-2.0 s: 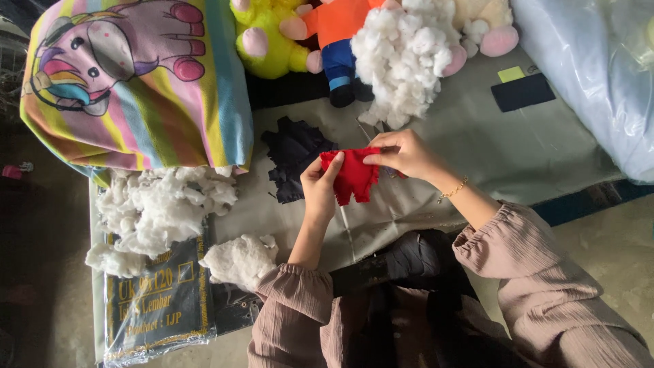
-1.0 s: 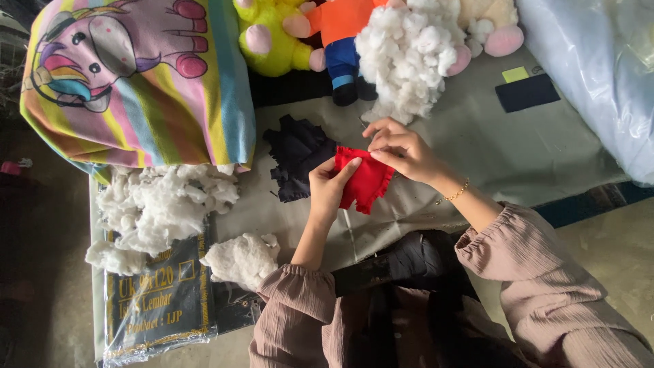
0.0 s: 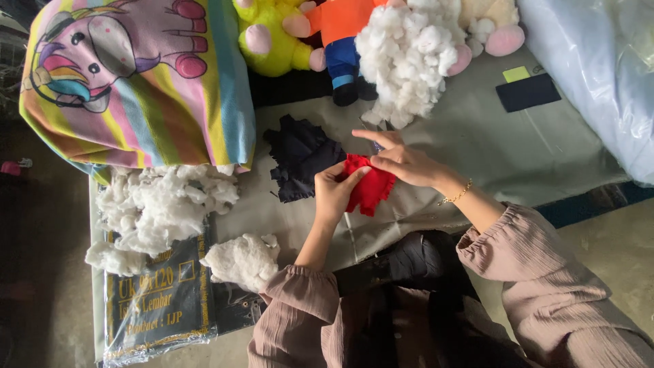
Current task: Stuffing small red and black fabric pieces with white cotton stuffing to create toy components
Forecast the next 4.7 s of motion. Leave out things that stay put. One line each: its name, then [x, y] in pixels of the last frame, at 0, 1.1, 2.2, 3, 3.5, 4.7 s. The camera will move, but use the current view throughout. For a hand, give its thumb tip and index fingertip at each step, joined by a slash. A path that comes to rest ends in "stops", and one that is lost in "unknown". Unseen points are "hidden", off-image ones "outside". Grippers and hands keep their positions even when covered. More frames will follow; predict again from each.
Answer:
left hand: [373, 168]/[362, 163] [357, 158]/[357, 162] [375, 163]/[366, 167] [377, 159]/[367, 165] [379, 165]/[365, 170] [378, 167]/[369, 174]
right hand: [371, 159]/[370, 174] [364, 182]/[363, 158] [365, 178]/[367, 166] [364, 172]/[369, 156] [374, 170]/[367, 139] [375, 157]/[366, 171]

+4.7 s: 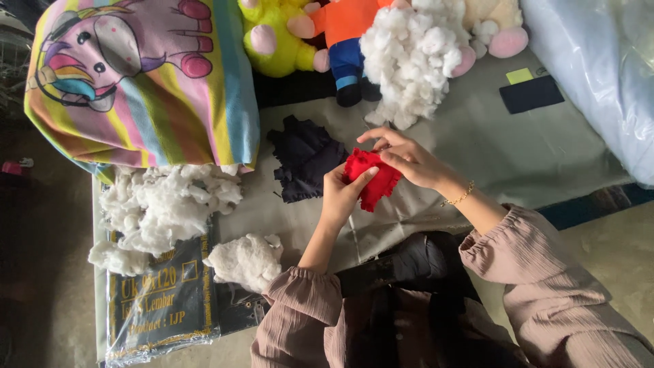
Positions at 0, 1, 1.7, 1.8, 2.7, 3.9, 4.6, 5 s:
left hand: [381, 168]/[372, 175] [366, 162]/[363, 170] [370, 159]/[364, 168] [372, 161]/[364, 170] [371, 162]/[363, 167] [382, 168]/[370, 171] [358, 159]/[348, 155] [359, 161]/[348, 152]
right hand: [379, 157]/[369, 172] [378, 158]/[354, 146] [380, 150]/[371, 161] [378, 152]/[370, 164] [376, 153]/[367, 164] [374, 153]/[380, 168] [371, 159]/[368, 157] [369, 157]/[366, 160]

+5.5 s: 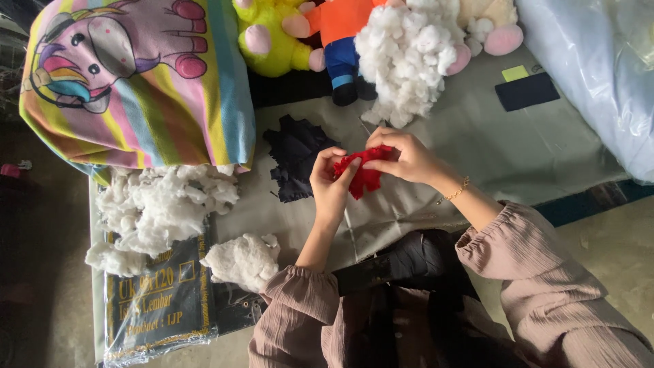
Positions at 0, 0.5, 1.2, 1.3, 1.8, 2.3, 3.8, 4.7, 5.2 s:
red fabric piece: [362, 171] [356, 142] [371, 124] [366, 123] [292, 76] [293, 69] [298, 66] stops
black fabric piece: [306, 148] [306, 148] [311, 148] [309, 151] [316, 150] [315, 152] [380, 149] [354, 144] [356, 142]
left hand: [358, 161]/[344, 154] [347, 152]/[338, 137] [348, 158]/[329, 134] [345, 162]/[319, 133] [346, 169]/[328, 165] [346, 169]/[327, 164] [362, 142]/[327, 126] [338, 141]/[307, 124] [366, 153]/[359, 152]
right hand: [366, 164]/[365, 154] [377, 152]/[373, 147] [376, 140]/[373, 119] [375, 139]/[371, 121] [312, 89]/[297, 80] [308, 78]/[299, 70] [366, 135]/[360, 110] [378, 139]/[377, 137] [362, 153]/[375, 153]

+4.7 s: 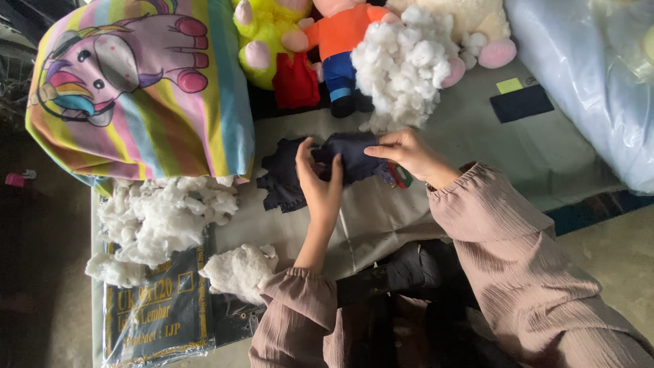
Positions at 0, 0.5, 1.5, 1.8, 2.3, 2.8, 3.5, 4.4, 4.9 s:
black fabric piece: [350, 157] [353, 156] [359, 146] [355, 146] [350, 148] [341, 151] [342, 151] [353, 154] [353, 155]
left hand: [335, 155]/[305, 138] [363, 166]/[356, 165] [349, 162]/[349, 161] [350, 161]/[349, 157] [356, 163]/[354, 160] [353, 161]/[351, 161] [341, 161]/[340, 163] stops
right hand: [376, 152]/[374, 150] [359, 166]/[371, 166] [355, 168]/[352, 159] [359, 161]/[355, 159] [363, 159]/[358, 156] [371, 151]/[362, 153] [384, 123]/[378, 121] [370, 146]/[372, 141] [377, 119]/[386, 128]

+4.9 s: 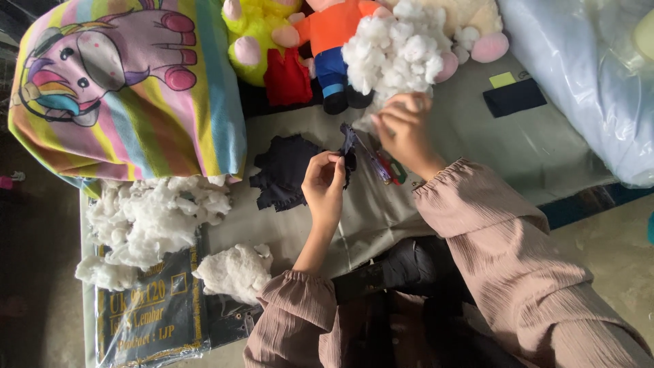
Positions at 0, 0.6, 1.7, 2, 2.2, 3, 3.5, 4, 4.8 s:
black fabric piece: [347, 151] [348, 152] [332, 154] [332, 153] [332, 154] [331, 154] [336, 154] [371, 170] [372, 174]
small white cotton tuft: hidden hidden [389, 112] [381, 134] [385, 131] [382, 132] [378, 126] [362, 143] [359, 160]
left hand: [339, 160]/[338, 160] [341, 160]/[341, 161] [327, 158]/[327, 164] [326, 158]/[325, 161] [327, 157]/[326, 161] [327, 158]/[326, 160] [335, 162]/[331, 163] [362, 168]/[337, 141] [364, 169]/[348, 154]
right hand: [371, 114]/[379, 124] [416, 81]/[434, 58] [384, 121]/[380, 103] [374, 136]/[374, 130] [384, 143]/[384, 119] [383, 143]/[366, 122] [374, 134]/[365, 114] [365, 145]/[363, 130] [360, 161]/[361, 150]

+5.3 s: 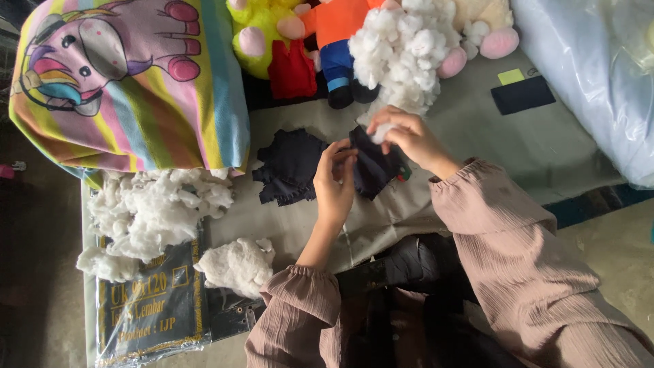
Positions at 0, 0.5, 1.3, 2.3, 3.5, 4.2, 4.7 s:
black fabric piece: [372, 163] [372, 167] [373, 167] [362, 152] [338, 155] [329, 157] [335, 161]
small white cotton tuft: [382, 132] [389, 127] [401, 120] hidden hidden [387, 143] [387, 145]
left hand: [349, 160]/[345, 142] [358, 170]/[373, 143] [359, 176]/[351, 141] [337, 155]/[330, 151] [348, 149]/[330, 143] [334, 148]/[321, 149] [350, 156]/[329, 146]
right hand: [383, 132]/[372, 127] [358, 166]/[355, 167] [386, 120]/[382, 113] [374, 127]/[370, 127] [365, 150]/[370, 159] [366, 155]/[364, 155] [359, 149]/[355, 142]

